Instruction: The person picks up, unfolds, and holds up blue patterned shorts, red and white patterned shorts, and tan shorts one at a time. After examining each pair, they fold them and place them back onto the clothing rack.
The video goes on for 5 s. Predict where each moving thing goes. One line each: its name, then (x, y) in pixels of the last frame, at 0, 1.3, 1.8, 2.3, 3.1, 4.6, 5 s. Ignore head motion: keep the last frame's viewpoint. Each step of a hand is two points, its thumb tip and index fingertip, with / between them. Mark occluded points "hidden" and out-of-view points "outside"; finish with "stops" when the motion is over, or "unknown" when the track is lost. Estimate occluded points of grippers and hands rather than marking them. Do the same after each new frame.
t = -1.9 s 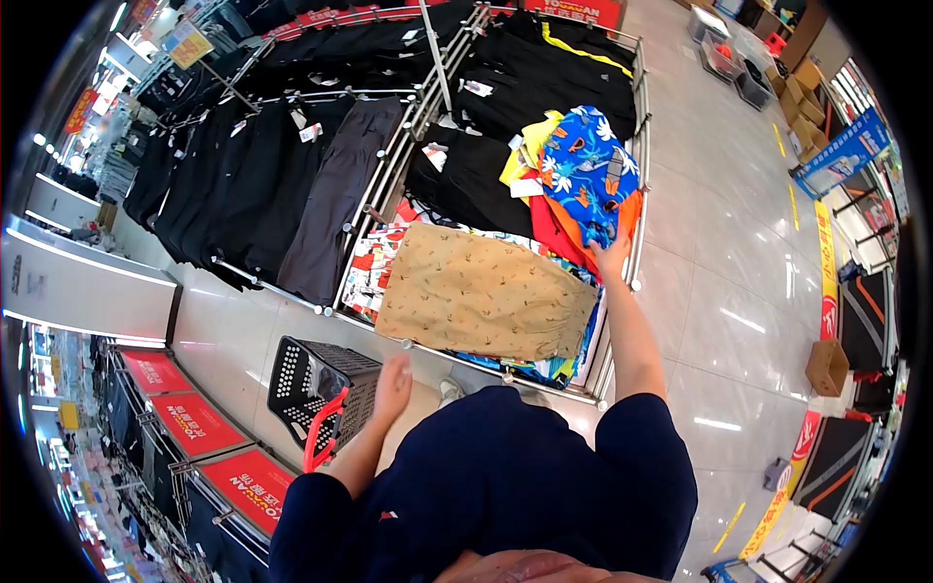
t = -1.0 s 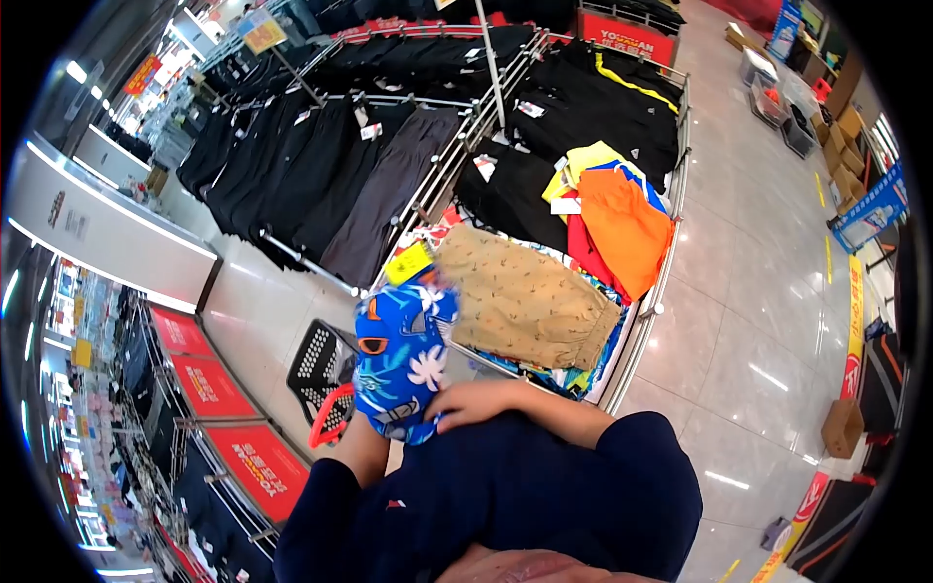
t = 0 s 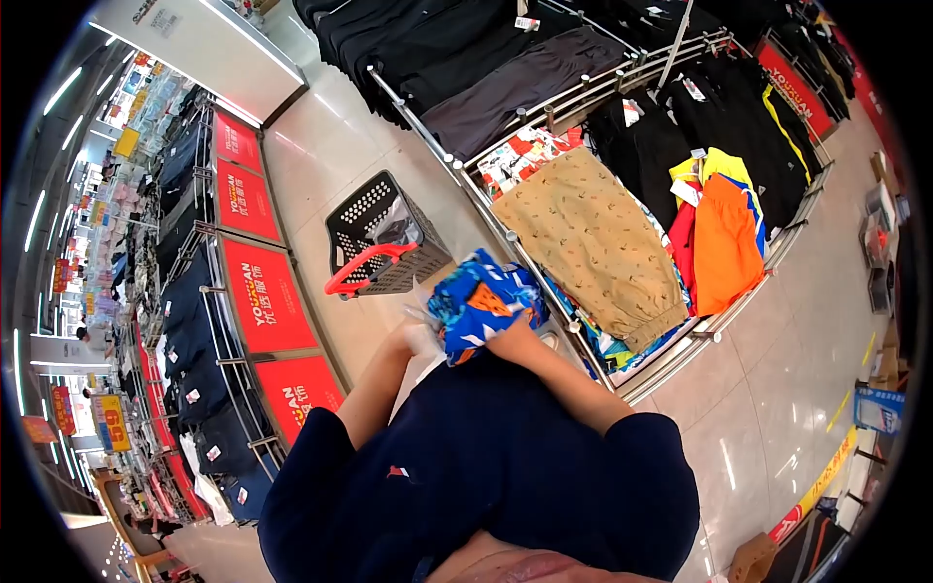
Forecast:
blue tropical patterned shorts: (485, 303) (381, 311) (383, 349) (414, 333) (419, 361) (434, 365) (437, 362)
left hand: (446, 297)/(460, 281) (371, 312)/(366, 297) (360, 333)/(361, 330) (393, 316)/(414, 317) (367, 390)/(374, 386) (358, 412)/(368, 400) (361, 358)/(364, 351)
right hand: (466, 319)/(457, 300) (409, 337)/(408, 331) (410, 333)/(400, 319) (382, 343)/(385, 336) (498, 420)/(498, 405) (512, 450)/(504, 431) (504, 415)/(511, 403)

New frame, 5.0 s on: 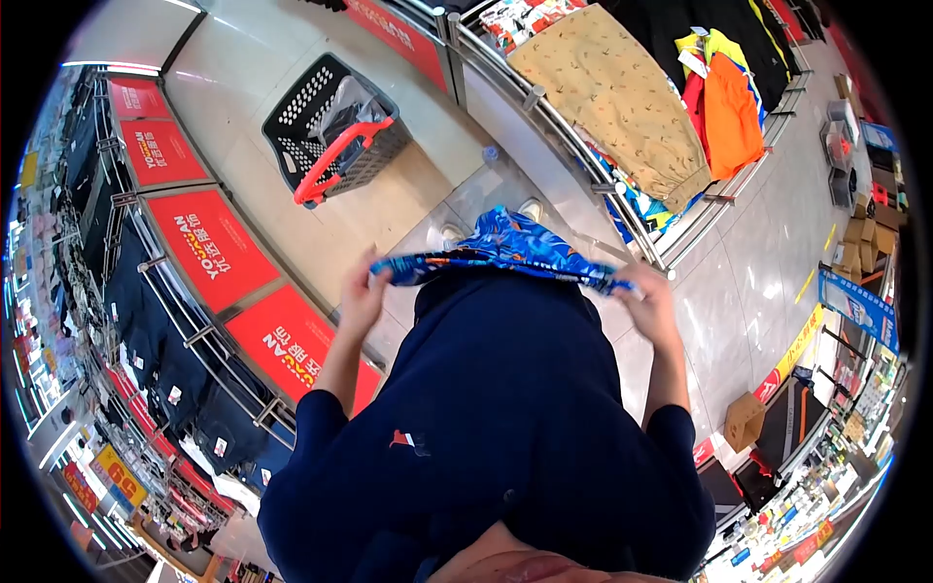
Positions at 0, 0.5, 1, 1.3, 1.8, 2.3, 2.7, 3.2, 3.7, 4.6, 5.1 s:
blue tropical patterned shorts: (503, 248) (518, 155) (511, 133) (502, 165) (471, 187) (483, 155) (536, 169) (506, 192) (489, 167) (603, 54) (646, 70)
left hand: (383, 269)/(383, 259) (333, 73)/(349, 73) (520, 168)/(516, 138) (509, 196)/(490, 153) (424, 184)/(438, 147) (355, 98)/(356, 67) (384, 62)/(385, 25) (489, 113)/(499, 84) (439, 63)/(445, 23) (490, 159)/(547, 182) (499, 166)/(515, 171)
right hand: (608, 296)/(614, 280) (693, 108)/(683, 107) (529, 155)/(542, 146) (522, 195)/(512, 159) (532, 167)/(532, 145) (593, 115)/(602, 71) (660, 143)/(661, 71) (558, 190)/(568, 97) (507, 100)/(527, 65) unknown

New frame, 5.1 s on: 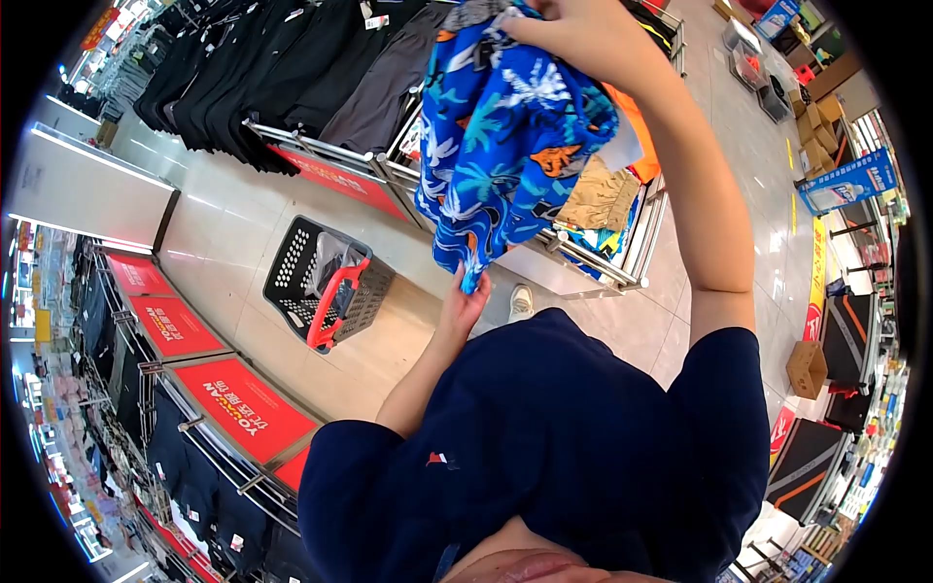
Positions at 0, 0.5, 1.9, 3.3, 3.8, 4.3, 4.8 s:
blue tropical patterned shorts: (503, 138) (596, 122) (542, 157) (543, 154) (553, 158) (545, 158) (529, 155)
left hand: (456, 264)/(470, 263) (420, 217)/(431, 209) (451, 176)/(432, 168) (604, 239)/(604, 206) (612, 216)/(630, 200) (582, 213)/(585, 204) (445, 160)/(423, 148)
right hand: (513, 22)/(543, 26) (640, 30)/(643, 42) (636, 195)/(635, 202) (605, 180)/(607, 162) (636, 183)/(645, 176) (630, 184)/(637, 188) (621, 186)/(635, 184)

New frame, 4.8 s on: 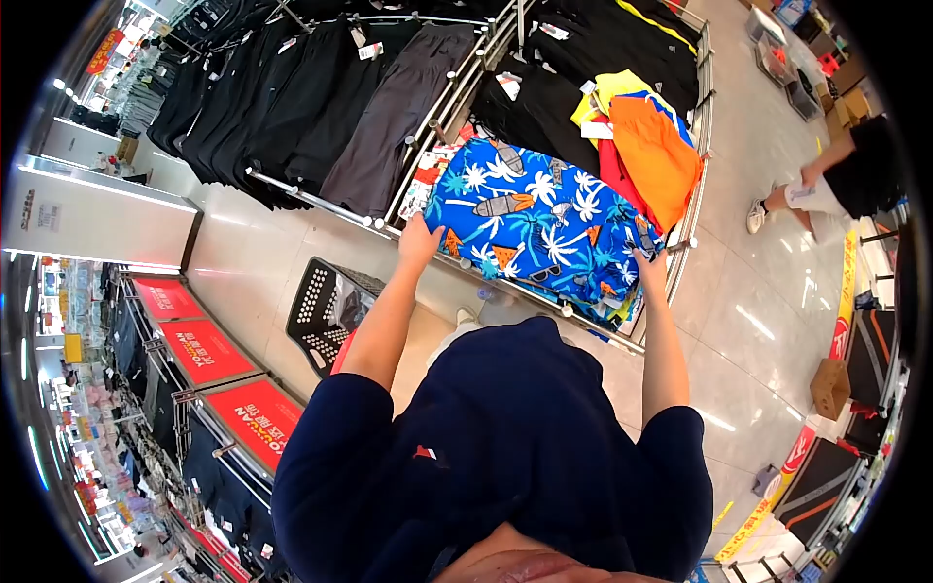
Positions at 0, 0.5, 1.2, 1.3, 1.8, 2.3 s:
blue tropical patterned shorts: (534, 219) (536, 212) (494, 127) (511, 157) (520, 214) (513, 216)
left hand: (443, 228)/(420, 215) (439, 216)/(437, 213) (348, 125)/(351, 124) (371, 152)/(372, 153) (405, 205)/(398, 211) (445, 218)/(445, 184)
right hand: (635, 248)/(652, 242) (654, 216)/(661, 214) (664, 133)/(662, 136) (658, 171)/(655, 171) (636, 247)/(650, 245) (574, 265)/(596, 241)

